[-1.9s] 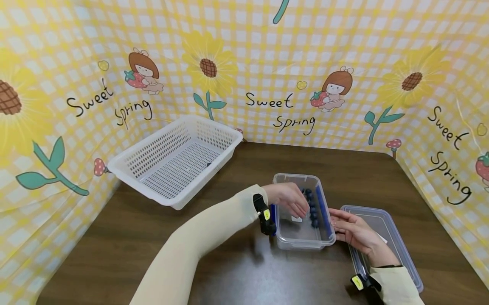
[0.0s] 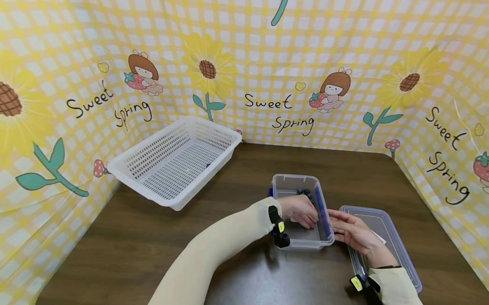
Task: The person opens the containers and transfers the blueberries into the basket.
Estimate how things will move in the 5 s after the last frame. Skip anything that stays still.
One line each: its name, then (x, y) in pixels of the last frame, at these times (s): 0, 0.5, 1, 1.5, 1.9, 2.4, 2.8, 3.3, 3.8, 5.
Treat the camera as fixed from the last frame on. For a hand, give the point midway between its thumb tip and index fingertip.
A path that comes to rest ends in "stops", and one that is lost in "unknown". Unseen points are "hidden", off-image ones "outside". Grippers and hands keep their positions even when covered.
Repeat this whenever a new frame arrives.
blueberry: hidden hidden hidden hidden hidden (311, 201) (290, 173) (243, 145) (184, 136) (186, 149)
left hand: (308, 219) (302, 209) (303, 211) (307, 216) (308, 215) (305, 198) (284, 169) (235, 142) (178, 134) (166, 133)

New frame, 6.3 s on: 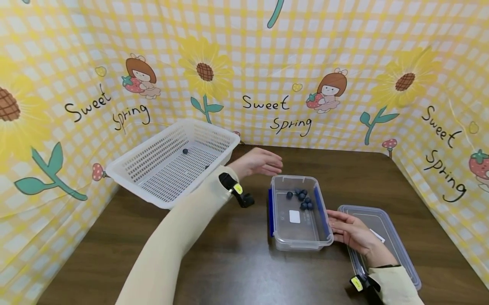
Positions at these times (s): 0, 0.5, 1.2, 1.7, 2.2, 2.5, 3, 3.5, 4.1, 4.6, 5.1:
blueberry: (303, 206) (303, 206) (303, 206) (304, 198) (304, 189) (305, 184) (276, 160) (230, 142) (179, 142) (163, 147) (171, 159)
left hand: (271, 160) (292, 189) (296, 203) (300, 209) (303, 197) (296, 181) (267, 158) (222, 141) (173, 140) (157, 142) (157, 142)

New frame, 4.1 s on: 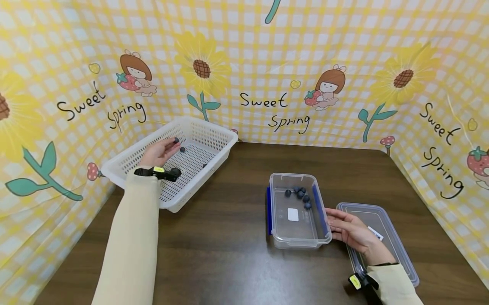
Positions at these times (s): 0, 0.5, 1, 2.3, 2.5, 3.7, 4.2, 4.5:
blueberry: (176, 141) (160, 146) (167, 159) stops
left hand: (170, 139) (153, 140) (153, 141) (256, 154) (271, 165) (300, 200) (307, 208) (306, 207)

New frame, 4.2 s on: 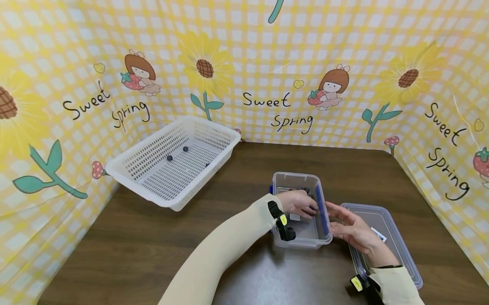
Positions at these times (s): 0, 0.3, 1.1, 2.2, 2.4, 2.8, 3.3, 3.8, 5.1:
blueberry: hidden hidden (305, 180) (198, 129) (171, 131) (154, 141) (202, 146) stops
left hand: (309, 208) (309, 207) (298, 185) (194, 129) (169, 130) (151, 139) (141, 144) (159, 134) (267, 160)

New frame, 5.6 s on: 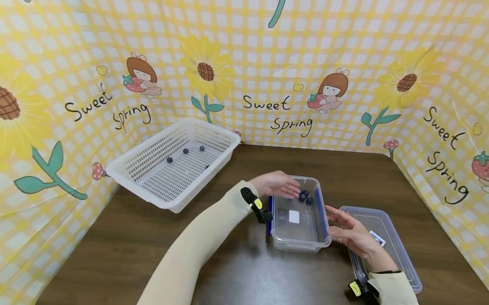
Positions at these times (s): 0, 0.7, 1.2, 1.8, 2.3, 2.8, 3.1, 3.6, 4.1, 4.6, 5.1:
blueberry: (302, 198) hidden hidden hidden (313, 208) (314, 200) (309, 189) (286, 169) (259, 147) (207, 131) (158, 136)
left hand: (290, 185) (304, 199) (304, 196) (303, 202) (306, 208) (307, 200) (301, 188) (278, 168) (252, 146) (203, 130) (156, 133)

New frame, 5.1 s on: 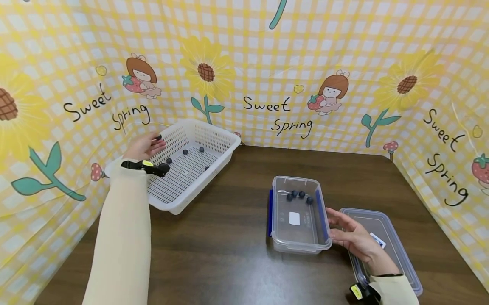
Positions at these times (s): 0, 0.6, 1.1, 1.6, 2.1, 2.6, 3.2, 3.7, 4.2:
blueberry: (158, 137) (211, 157) stops
left hand: (156, 134) (144, 143) (162, 139) (194, 131) (237, 143) (269, 165) (293, 183) (301, 192) (305, 199)

